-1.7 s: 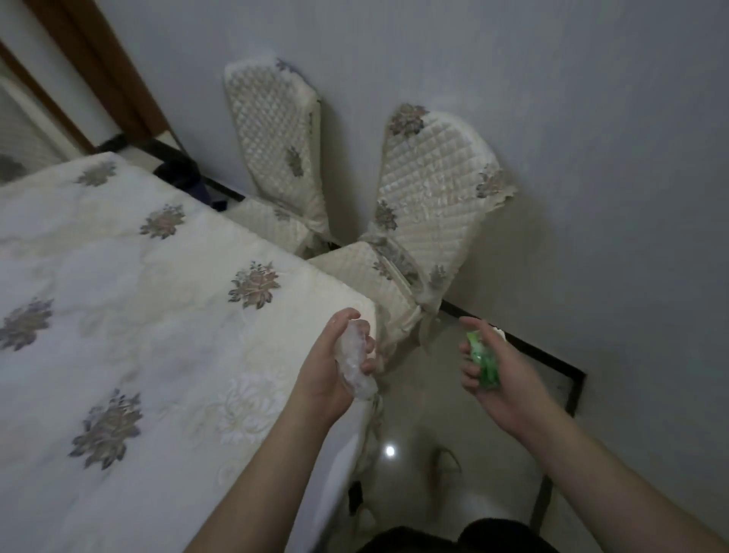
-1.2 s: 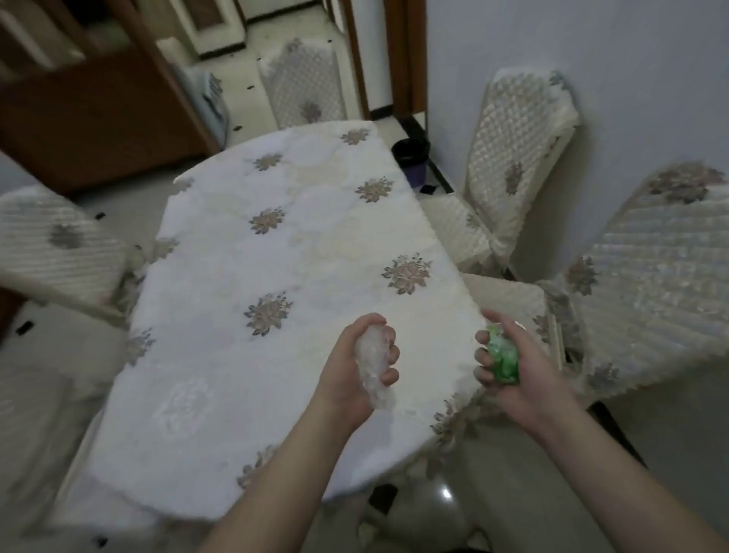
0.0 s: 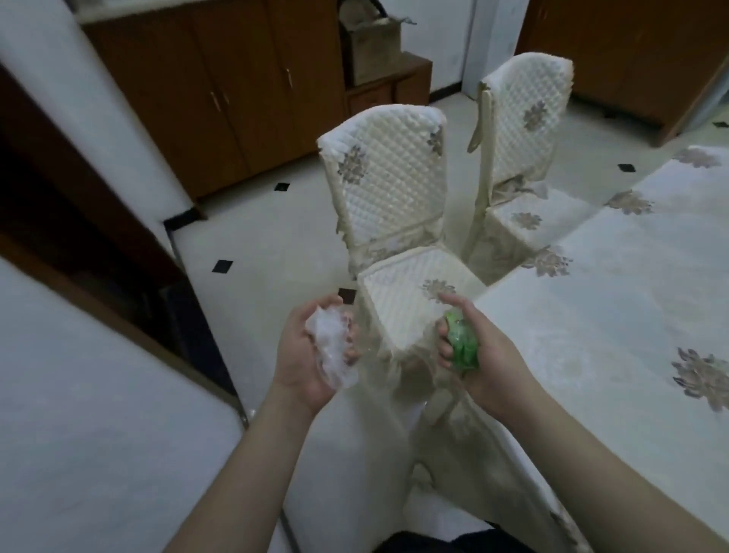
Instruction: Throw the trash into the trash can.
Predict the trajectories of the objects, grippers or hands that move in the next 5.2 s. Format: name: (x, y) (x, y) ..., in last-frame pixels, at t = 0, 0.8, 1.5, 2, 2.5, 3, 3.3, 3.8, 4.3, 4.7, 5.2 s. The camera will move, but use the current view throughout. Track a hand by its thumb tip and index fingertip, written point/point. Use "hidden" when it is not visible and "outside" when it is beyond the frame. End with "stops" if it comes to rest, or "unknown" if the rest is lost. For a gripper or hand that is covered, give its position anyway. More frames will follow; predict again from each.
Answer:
crumpled white plastic wrap: (330, 344) (207, 255) (193, 161) (191, 114) (174, 80) (235, 57) (265, 28) (315, 15) (363, 6) outside outside
green plastic wrapper: (461, 341) (288, 224) (247, 146) (242, 100) (214, 69) (264, 60) (297, 42) (341, 25) (382, 12) (443, 13) (487, 2)
left hand: (324, 301)/(340, 305) (192, 226)/(205, 227) (182, 139)/(195, 141) (182, 94)/(193, 100) (169, 63)/(178, 66) (236, 43)/(242, 44) (268, 14)/(273, 18) (319, 1)/(324, 9) outside outside outside
right hand: (455, 300)/(436, 296) (275, 198)/(261, 204) (240, 126)/(232, 133) (232, 82)/(228, 91) (208, 53)/(205, 60) (263, 44)/(261, 51) (298, 28)/(294, 32) (345, 13)/(342, 15) outside/(389, 5) (451, 1)/(451, 6) outside

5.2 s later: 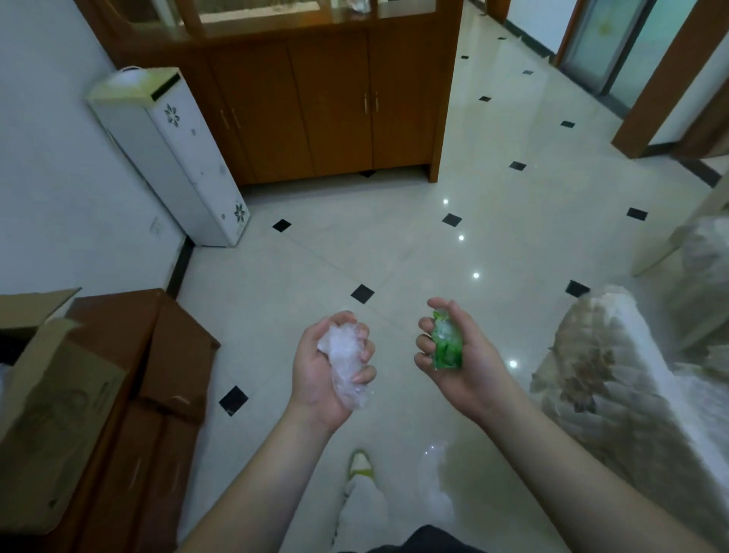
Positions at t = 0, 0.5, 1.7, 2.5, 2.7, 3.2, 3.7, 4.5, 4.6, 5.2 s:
crumpled white plastic wrap: (346, 364) (362, 205) (514, 48) outside outside outside outside outside outside outside
green plastic wrapper: (445, 340) (453, 198) (578, 59) (696, 8) (704, 0) outside outside outside outside outside
left hand: (339, 320)/(355, 323) (361, 178)/(370, 183) (524, 31)/(527, 37) outside outside outside outside outside outside outside
right hand: (439, 305)/(429, 306) (455, 169)/(445, 174) (586, 39)/(575, 47) outside outside outside outside outside outside outside

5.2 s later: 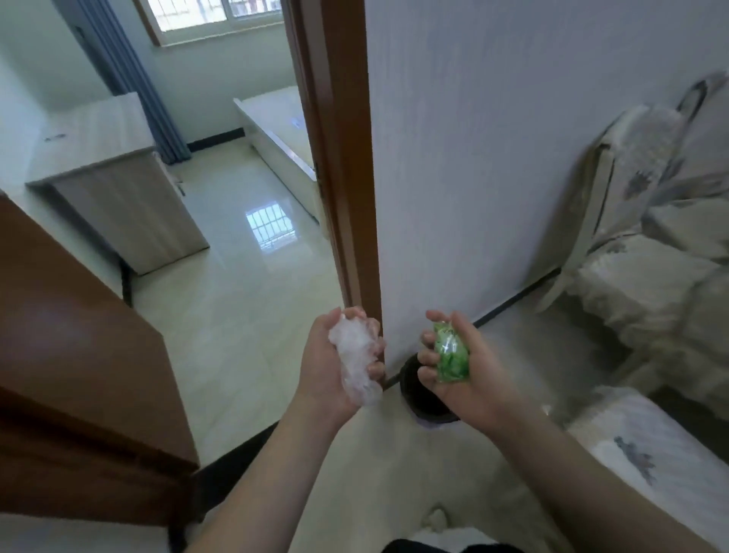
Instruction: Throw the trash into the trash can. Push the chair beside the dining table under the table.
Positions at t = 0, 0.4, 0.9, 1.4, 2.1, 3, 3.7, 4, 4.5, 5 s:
crumpled white plastic wrap: (355, 357) (416, 285) (428, 243) (451, 268) (432, 364) (434, 363) hidden hidden hidden hidden
green plastic wrapper: (450, 352) (489, 278) (499, 257) (503, 295) (449, 368) hidden hidden hidden hidden hidden
left hand: (354, 310)/(365, 318) (422, 248)/(427, 262) (448, 219)/(447, 230) (465, 265)/(461, 268) (432, 368)/(434, 356) (429, 366)/(433, 351) (431, 316)/(446, 287) (489, 322)/(515, 285) (622, 466)/(681, 433) outside
right hand: (446, 312)/(423, 316) (487, 248)/(474, 248) (509, 233)/(498, 232) (505, 281)/(498, 280) (445, 369)/(455, 359) (435, 379)/(449, 362) (440, 336)/(462, 314) (489, 346)/(526, 322) (643, 524)/outside outside

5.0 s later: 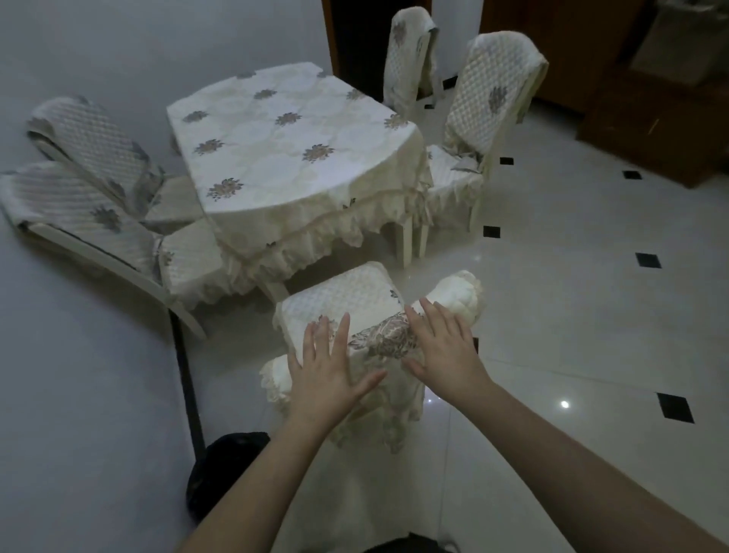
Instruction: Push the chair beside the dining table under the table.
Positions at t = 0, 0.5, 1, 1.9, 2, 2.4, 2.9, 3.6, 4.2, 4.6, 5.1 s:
dining chair with quilted cover: (364, 331) (363, 339) (367, 345) (374, 299) (375, 294) (371, 277) (366, 267) (367, 260) (374, 267) (375, 268) (372, 262)
left hand: (383, 367)/(341, 313) (361, 376)/(326, 319) (340, 374)/(337, 351) (371, 282)/(358, 275) (374, 272)/(359, 269) (366, 258)/(354, 247) (363, 238)/(351, 228) (355, 237)/(346, 218) (360, 247)/(354, 239) stops
right hand: (401, 353)/(410, 302) (390, 342)/(387, 301) (427, 333)/(417, 305) (433, 261)/(424, 243) (423, 262)/(414, 240) (409, 239)/(405, 224) (402, 221)/(398, 208) (402, 211)/(399, 198) (414, 220)/(412, 212) stops

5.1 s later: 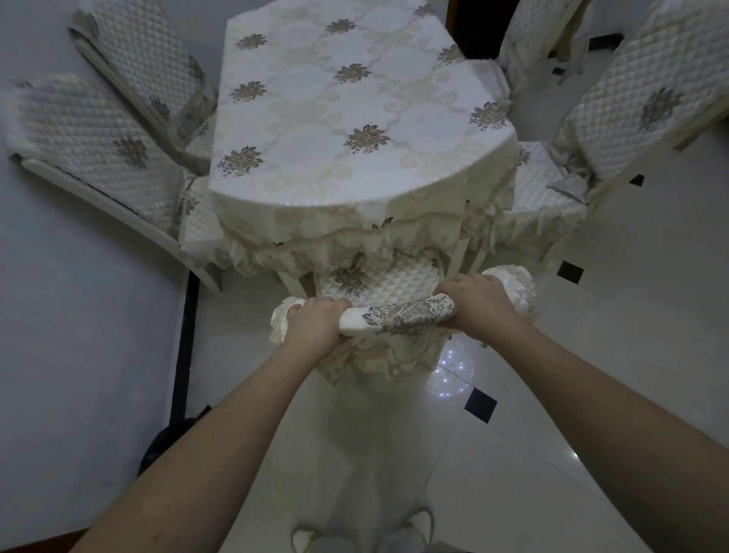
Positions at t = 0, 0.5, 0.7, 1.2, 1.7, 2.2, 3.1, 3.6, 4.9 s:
dining chair with quilted cover: (385, 310) (393, 302) (397, 305) (418, 319) (420, 291) stops
left hand: (352, 332)/(348, 314) (351, 331)/(347, 308) (354, 337)/(353, 301) (414, 346)/(411, 312) outside outside outside outside outside
right hand: (435, 322)/(435, 295) (439, 321)/(443, 278) (432, 333)/(446, 281) (485, 398)/(519, 341) outside unknown

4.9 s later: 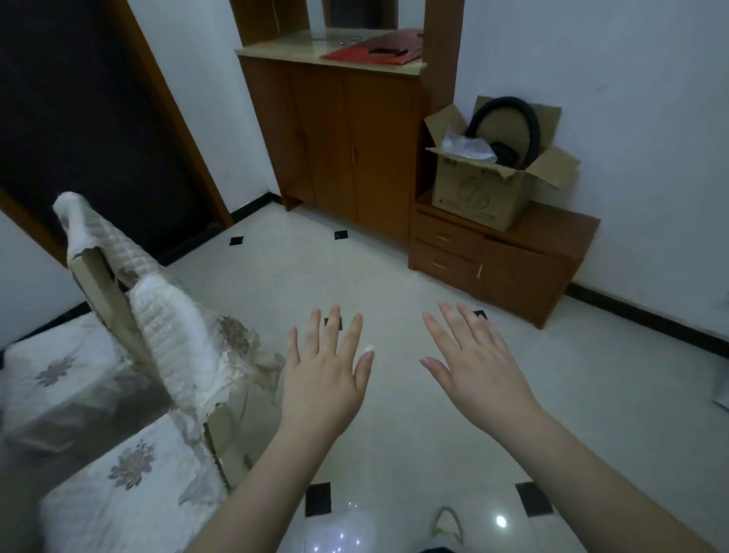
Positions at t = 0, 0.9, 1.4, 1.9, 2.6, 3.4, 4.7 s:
dining chair with quilted cover: (188, 422) (188, 422) (188, 422) (188, 422) (188, 422) (195, 428) (151, 435)
left hand: (365, 351)/(353, 318) (272, 239)/(256, 231) (235, 225)/(213, 220) (205, 238)/(175, 244) (181, 296)/(142, 325) (216, 317)/(177, 354) (156, 346)/(141, 348)
right hand: (424, 354)/(428, 311) (299, 223)/(297, 204) (252, 203)/(242, 190) (206, 214)/(184, 208) (159, 277)/(122, 283) (194, 300)/(148, 317) (124, 303)/(111, 306)

